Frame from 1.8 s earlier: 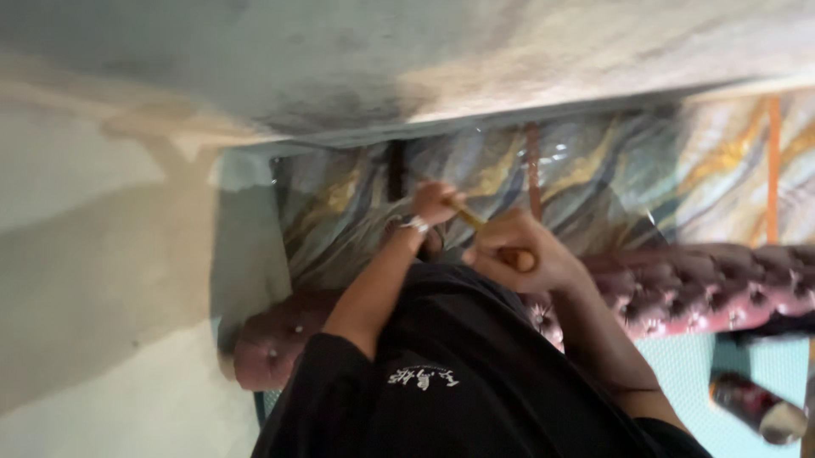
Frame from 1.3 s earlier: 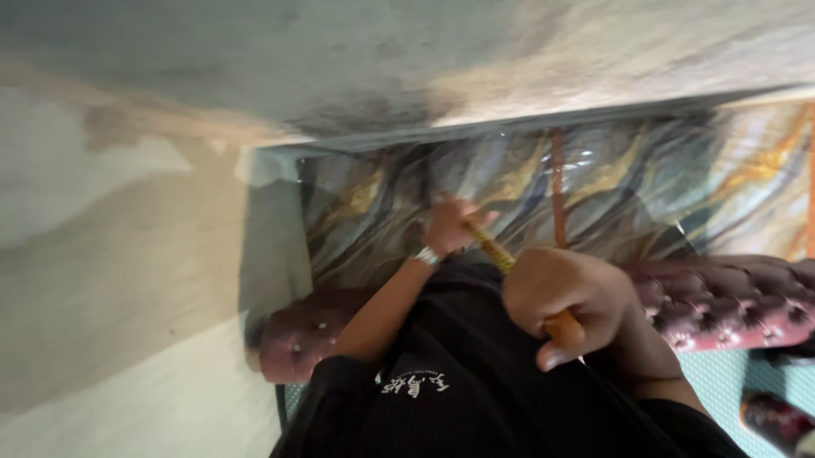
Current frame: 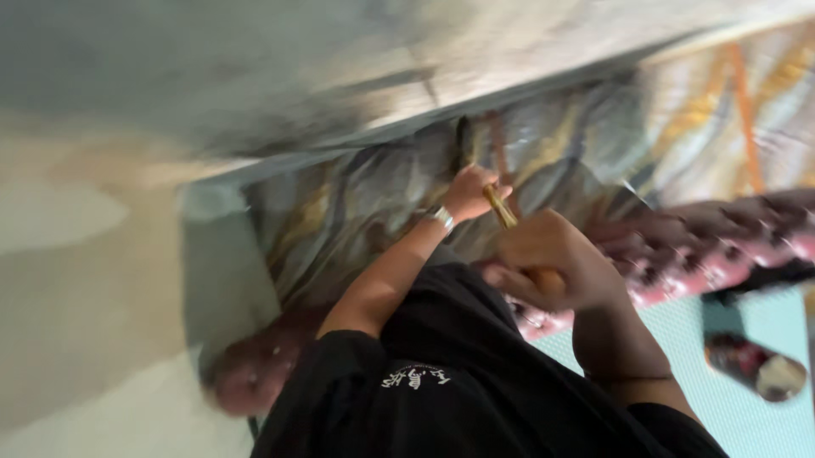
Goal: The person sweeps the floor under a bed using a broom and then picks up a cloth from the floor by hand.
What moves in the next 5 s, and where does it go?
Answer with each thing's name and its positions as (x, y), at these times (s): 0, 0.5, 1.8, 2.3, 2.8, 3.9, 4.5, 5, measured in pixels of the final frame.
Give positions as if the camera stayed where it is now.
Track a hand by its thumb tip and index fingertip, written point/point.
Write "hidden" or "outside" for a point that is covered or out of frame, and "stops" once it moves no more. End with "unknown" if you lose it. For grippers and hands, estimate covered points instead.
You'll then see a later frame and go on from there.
broom with yellow patterned handle: (495, 201) (293, 253) (337, 224) (313, 217) (501, 172) (558, 282) (299, 332) (265, 344)
left hand: (512, 190)/(494, 193) (306, 235)/(292, 247) (362, 229)/(348, 214) (331, 214)/(320, 222) (514, 173)/(506, 168) (520, 279)/(519, 259) (304, 296)/(322, 288) (260, 300)/(270, 297)
right hand: (487, 277)/(530, 278) (283, 290)/(322, 281) (320, 254)/(367, 262) (302, 224)/(334, 232) (454, 222)/(493, 233) (594, 317)/(560, 355) (156, 429)/(149, 400) (285, 369)/(243, 379)

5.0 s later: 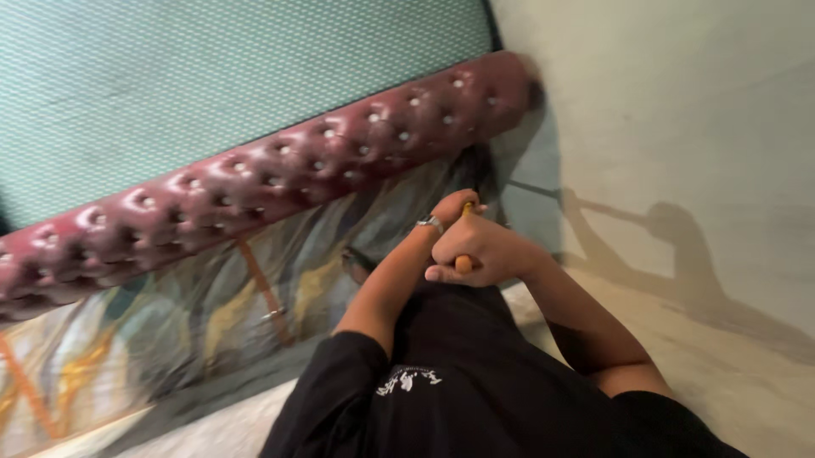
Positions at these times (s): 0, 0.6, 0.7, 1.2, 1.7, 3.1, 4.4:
broom with yellow patterned handle: (469, 207) (293, 269) (324, 257) (432, 217) (289, 278) (286, 280) (269, 292)
left hand: (484, 210)/(476, 210) (316, 249)/(306, 258) (349, 240)/(338, 248) (465, 208)/(454, 213) (302, 257)/(293, 264) (304, 261)/(295, 267) (287, 272)/(280, 277)
right hand: (429, 279)/(468, 264) (315, 318)/(340, 300) (352, 301)/(388, 285) (373, 301)/(407, 285) (301, 332)/(325, 313) (311, 320)/(338, 299) (291, 338)/(310, 323)

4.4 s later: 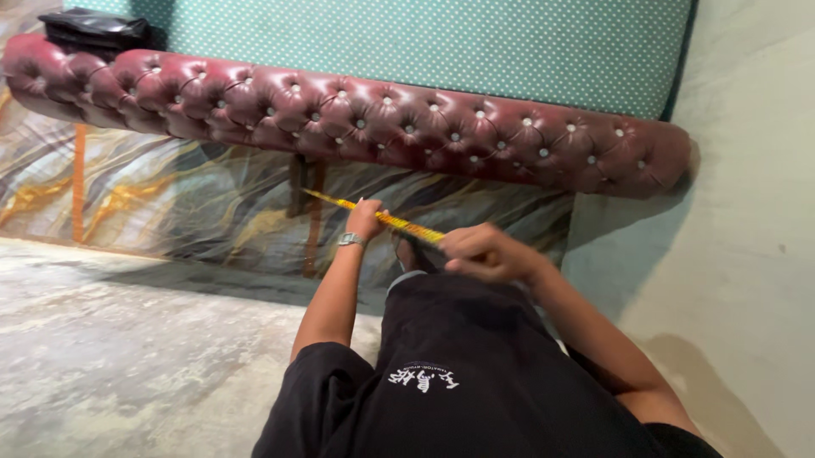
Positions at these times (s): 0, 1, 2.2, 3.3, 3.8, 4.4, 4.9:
broom with yellow patterned handle: (391, 221) (434, 223) (434, 231) (508, 232) (444, 214) (557, 233) (384, 223)
left hand: (387, 213)/(379, 214) (433, 214)/(422, 217) (438, 220)/(426, 226) (515, 229)/(498, 232) (438, 211)/(425, 211) (559, 243)/(554, 238) (382, 218)/(372, 219)
right hand: (447, 272)/(467, 269) (459, 289)/(493, 274) (462, 303)/(497, 285) (517, 306)/(557, 291) (530, 254)/(552, 256) (535, 282)/(577, 277) (435, 263)/(454, 267)

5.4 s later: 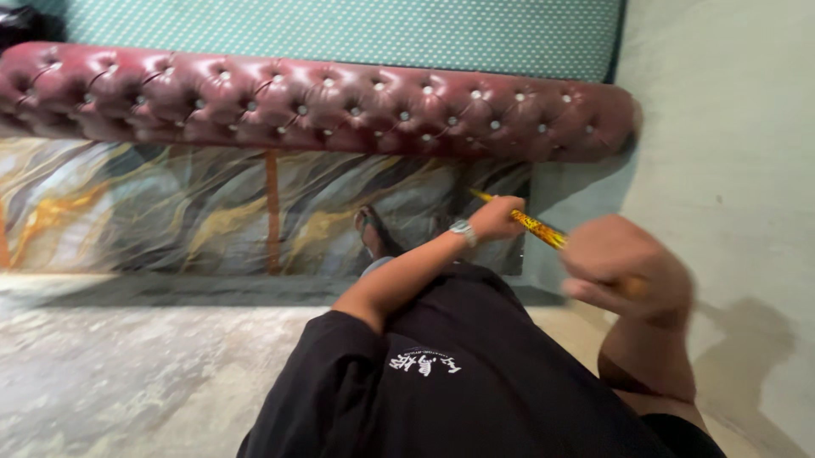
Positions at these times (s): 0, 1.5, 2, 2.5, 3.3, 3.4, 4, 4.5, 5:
broom with yellow patterned handle: (525, 220) (511, 212) (438, 202) (499, 228) (396, 218) (357, 217) (412, 225) (231, 225) (240, 238)
left hand: (521, 227)/(516, 218) (509, 215)/(504, 209) (426, 193)/(415, 184) (482, 219)/(479, 209) (402, 209)/(396, 208) (362, 206)/(356, 208) (446, 210)/(432, 211) (259, 202)/(249, 207) (309, 201)/(305, 214)
right hand: (567, 288)/(605, 282) (523, 279)/(566, 261) (548, 250)/(566, 249) (666, 298)/(693, 294) (405, 308)/(441, 281) (381, 295)/(412, 272) (366, 322)/(409, 298) (238, 292)/(259, 272) (120, 349)/(147, 318)

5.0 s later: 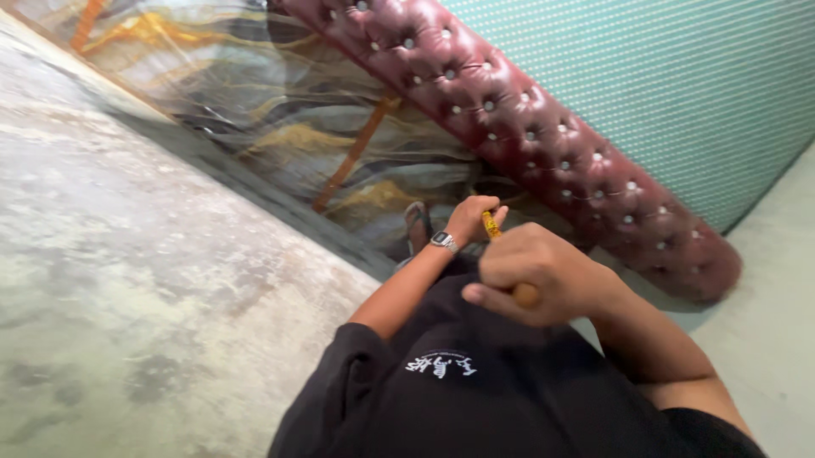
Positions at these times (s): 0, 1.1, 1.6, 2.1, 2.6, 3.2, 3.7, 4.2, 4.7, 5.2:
broom with yellow patterned handle: (489, 223) (343, 151) (259, 45) (235, 102) (131, 74) (201, 85) (149, 20) (187, 1) outside outside
left hand: (504, 207)/(488, 214) (379, 140)/(372, 154) (297, 53)/(289, 65) (284, 119)/(298, 141) (167, 68)/(181, 85) (247, 93)/(258, 108) (215, 18)/(216, 40) (250, 21)/(251, 36) outside outside
right hand: (468, 298)/(526, 292) (287, 194)/(320, 192) (226, 46)/(254, 15) outside (73, 59)/(79, 12) (71, 43)/(92, 25) outside outside outside outside

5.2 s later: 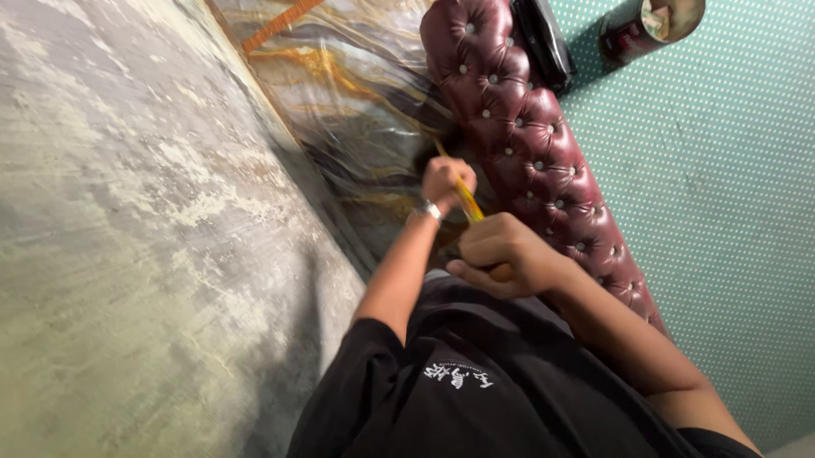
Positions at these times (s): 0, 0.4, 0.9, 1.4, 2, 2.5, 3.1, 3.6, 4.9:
broom with yellow patterned handle: (463, 193) (452, 156) (434, 193) (419, 196) (353, 181) (371, 162) outside outside outside
left hand: (471, 180)/(465, 184) (462, 139)/(447, 148) (446, 186)/(434, 192) (427, 169)/(417, 179) (363, 142)/(357, 155) (384, 155)/(377, 182) (332, 21)/(333, 41) (355, 17)/(357, 36) outside
right hand: (455, 266)/(502, 265) (476, 255)/(530, 255) (429, 271)/(477, 266) (424, 281)/(478, 275) (342, 282)/(370, 268) (379, 128)/(418, 131) outside outside outside

